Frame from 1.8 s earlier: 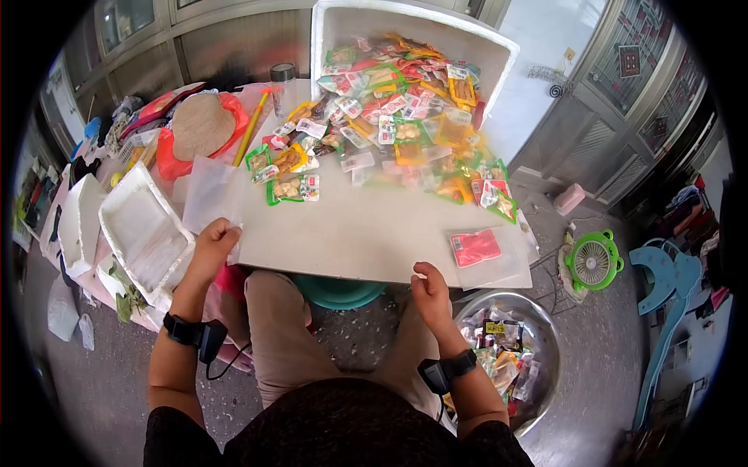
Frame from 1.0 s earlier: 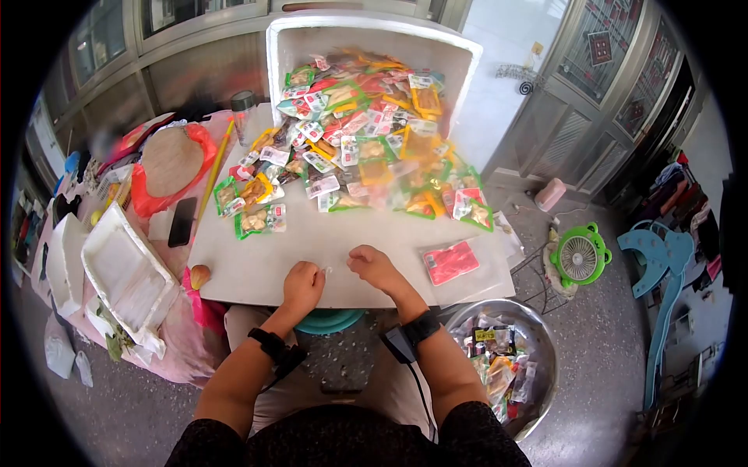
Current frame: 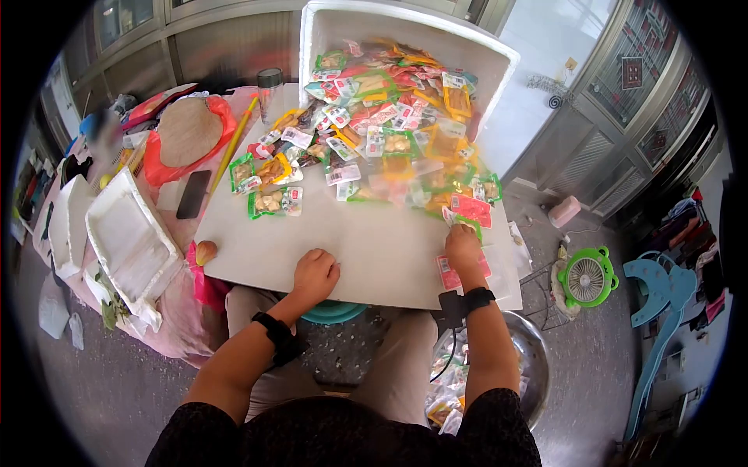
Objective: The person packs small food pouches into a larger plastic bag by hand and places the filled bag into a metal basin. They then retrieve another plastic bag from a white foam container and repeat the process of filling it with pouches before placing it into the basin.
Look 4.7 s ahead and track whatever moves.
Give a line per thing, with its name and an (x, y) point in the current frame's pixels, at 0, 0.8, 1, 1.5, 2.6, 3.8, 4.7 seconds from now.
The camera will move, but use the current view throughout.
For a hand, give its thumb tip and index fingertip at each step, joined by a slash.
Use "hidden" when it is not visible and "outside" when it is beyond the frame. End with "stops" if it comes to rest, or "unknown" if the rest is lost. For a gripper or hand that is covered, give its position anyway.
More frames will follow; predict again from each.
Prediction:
clear plastic zip bag: (327, 229) (318, 236) (315, 238) (321, 243) stops
green-edged food pouch: (463, 223) (390, 267) (388, 272) (369, 258) (325, 242) (320, 241) (316, 245)
green-edged food pouch: hidden hidden hidden hidden (374, 192) (380, 207) (371, 259)
left hand: (336, 267)/(330, 266) (344, 263)/(336, 266) (342, 262)/(337, 267) (346, 276)/(342, 276) (342, 281)/(340, 279) (342, 284)/(341, 281) (347, 278)/(344, 277)
right hand: (454, 232)/(456, 229) (423, 271)/(420, 261) (420, 275)/(418, 265) (391, 273)/(388, 266) (357, 263)/(354, 262) (414, 213)/(410, 212) (390, 273)/(383, 267)

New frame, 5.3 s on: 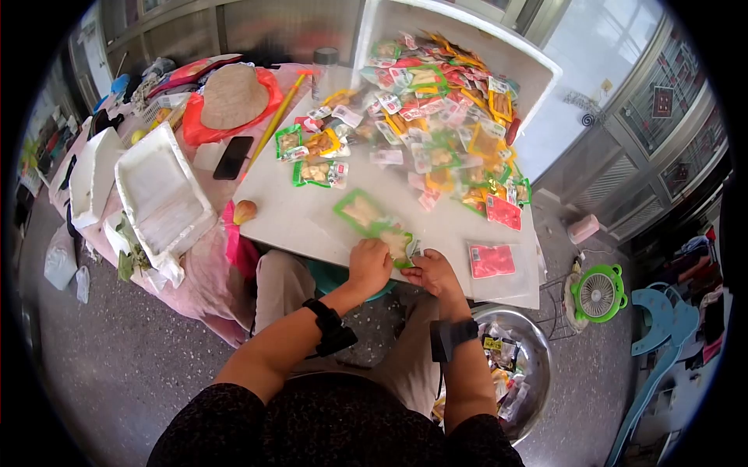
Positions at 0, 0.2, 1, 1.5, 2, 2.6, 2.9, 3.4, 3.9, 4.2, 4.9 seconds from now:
clear plastic zip bag: (366, 216) (362, 213) (354, 218) (353, 218) (352, 214) (352, 215) (353, 221) (353, 221) (354, 221) (357, 223) (369, 234)
green-edged food pouch: (399, 246) (398, 240) (352, 222) (349, 220) (348, 217) (347, 220) (348, 224) (348, 224) (348, 223) (349, 224) hidden
green-edged food pouch: hidden hidden hidden (478, 200) (474, 188) (445, 208) (417, 242) (422, 280) (431, 278) (415, 269) (373, 236)
left hand: (384, 256)/(384, 254) (385, 252)/(386, 249) (385, 257)/(385, 254) (380, 261)/(380, 260) (380, 262)/(380, 258) (381, 261)/(380, 254) (406, 262)/(398, 250) (412, 273)/(414, 260) (379, 260)/(376, 256) (385, 263)/(382, 261) (389, 280)/(389, 276)
right hand: (415, 255)/(414, 252) (417, 254)/(412, 246) (387, 253)/(382, 254) (449, 221)/(450, 220) (467, 204)/(469, 201) (467, 215)/(462, 218) (433, 259)/(432, 252) (447, 296)/(443, 282) (450, 292)/(451, 286) (435, 281)/(433, 275) (399, 252)/(392, 249)

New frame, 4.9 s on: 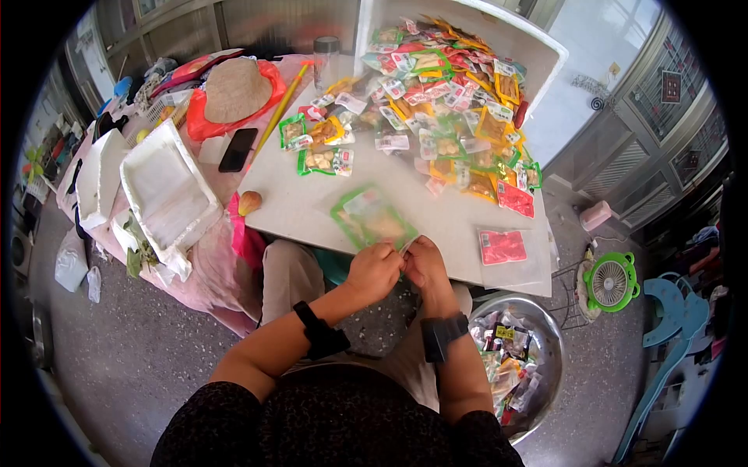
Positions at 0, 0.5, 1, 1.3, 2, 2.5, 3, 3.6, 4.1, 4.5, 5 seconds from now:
clear plastic zip bag: (374, 221) (369, 219) (407, 211) (435, 291) (514, 372) (478, 395) (531, 416) hidden hidden hidden hidden
green-edged food pouch: (378, 222) (372, 216) (409, 259) (448, 305) hidden hidden hidden hidden hidden hidden hidden
left hand: (395, 267)/(395, 263) (374, 272)/(384, 257) (378, 199)/(383, 189) (424, 262)/(436, 260) (355, 300)/(355, 300) (342, 304)/(342, 301) (343, 303)/(343, 301) (318, 274)/(320, 268) (161, 200)/(159, 187) (158, 204)/(159, 205) (161, 190)/(158, 195)
right hand: (406, 239)/(399, 236) (424, 248)/(431, 232) (445, 220)/(447, 214) (465, 293)/(464, 276) (520, 380)/(520, 383) (485, 404)/(485, 407) (519, 443)/(519, 442) (504, 345)/(504, 342) (486, 317)/(486, 312) (485, 315)/(485, 311) (471, 300)/(470, 294)

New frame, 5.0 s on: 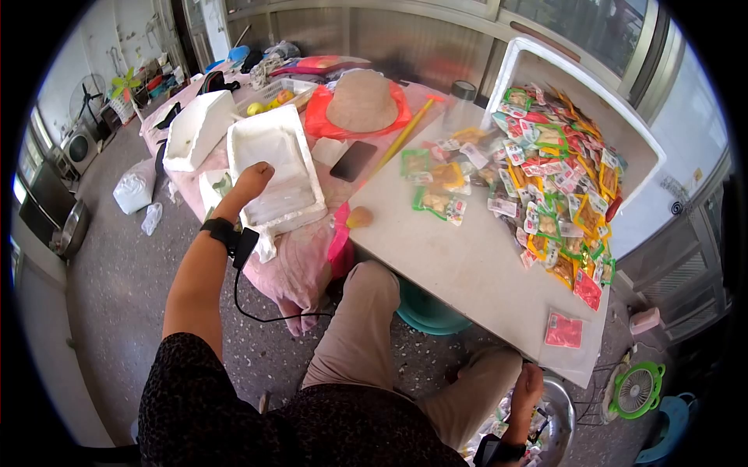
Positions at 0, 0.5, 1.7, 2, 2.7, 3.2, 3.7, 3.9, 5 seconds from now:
clear plastic zip bag: (278, 173) (413, 201) (477, 256) (476, 256) (469, 252) (470, 248) (467, 255) (465, 255) (464, 265)
red food pouch: (587, 288) (587, 288) (589, 290) (578, 303) stops
yellow-edged food pouch: hidden (541, 247) (541, 247) (541, 247) (542, 251) (556, 290) (508, 296) (507, 296) (495, 299)
left hand: (274, 171)/(269, 174) (435, 253)/(426, 252) (471, 288)/(472, 286) (471, 289)/(472, 286) (471, 288)/(474, 284) (469, 278)/(468, 276) (473, 293)/(469, 288) (476, 298)/(469, 290) (481, 303)/(486, 298)
right hand: (526, 371)/(527, 366) (493, 303)/(496, 296) (566, 288)/(581, 285) (566, 301)/(573, 300) (531, 252)/(534, 248) (558, 297)/(558, 296) (524, 297)/(547, 284) (520, 297)/(539, 285) (507, 310)/(501, 309)

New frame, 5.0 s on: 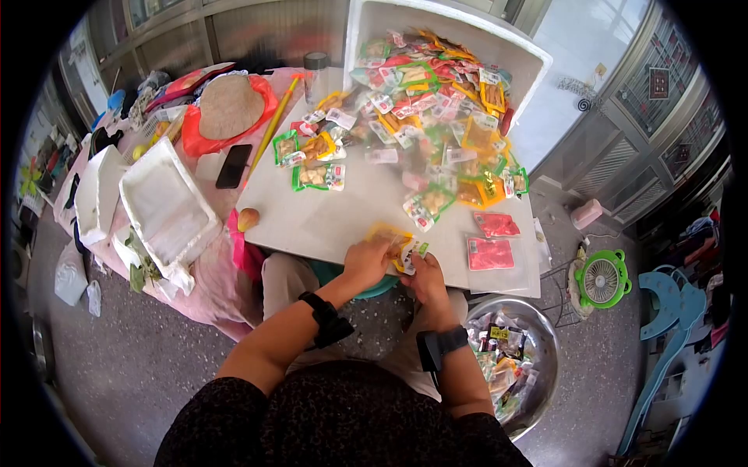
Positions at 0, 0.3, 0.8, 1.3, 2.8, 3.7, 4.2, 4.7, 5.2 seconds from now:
clear plastic zip bag: (354, 226) (351, 226) (362, 214) (364, 214) (357, 221) (358, 229) (358, 225) stops
yellow-edged food pouch: (395, 248) (387, 243) (367, 217) (366, 216) (357, 217) (367, 220) stops
yellow-edged food pouch: (473, 193) (473, 193) (473, 193) (476, 185) (389, 239) (352, 235) (349, 227) (348, 226) (343, 228)
yellow-edged food pouch: (482, 135) (482, 135) (482, 135) (482, 135) (482, 135) (482, 135) (482, 135) (479, 136) (427, 263)
left hand: (384, 256)/(387, 250) (382, 258)/(388, 251) (379, 255)/(384, 244) (379, 255)/(382, 247) (384, 256)/(384, 252) (377, 269)/(376, 267) (376, 264)/(374, 261) (375, 264)/(374, 262) (374, 258)/(373, 256)
right hand: (414, 253)/(408, 254) (406, 259)/(402, 260) (391, 242)/(388, 238) (456, 196)/(462, 189) (402, 251)/(399, 243) (380, 266)/(382, 271) (488, 159)/(491, 159) (496, 144)/(497, 144) (464, 255)/(463, 257)

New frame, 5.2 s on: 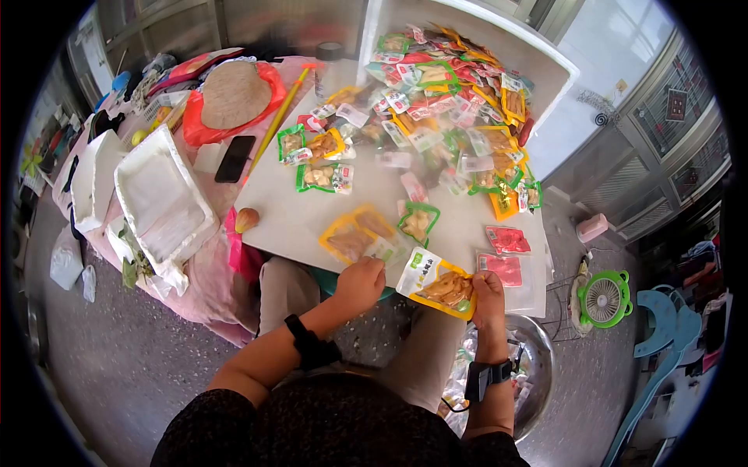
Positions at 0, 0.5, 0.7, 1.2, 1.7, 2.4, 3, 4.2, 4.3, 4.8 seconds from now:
clear plastic zip bag: (359, 236) (358, 237) (358, 237) (363, 244) (359, 241) (383, 247) (395, 368) (455, 409) (455, 409) hidden
yellow-edged food pouch: (437, 284) (422, 283) (418, 280) (376, 253) (357, 240) hidden hidden hidden hidden hidden
left hand: (380, 273)/(379, 270) (378, 276)/(377, 273) (377, 279)/(374, 277) (383, 288)/(383, 284) (375, 290)/(381, 282) (348, 263)/(361, 252) (391, 355)/(403, 348) (338, 324)/(339, 318) (334, 320)/(336, 315) (190, 228)/(185, 214)
right hand: (476, 276)/(474, 277) (457, 272)/(455, 272) (453, 269)/(451, 270) (405, 271)/(405, 267) (400, 265)/(400, 261) (426, 252)/(427, 246) (434, 380)/(437, 375) (471, 396)/(470, 396) (479, 382)/(477, 380) (430, 340)/(436, 331)

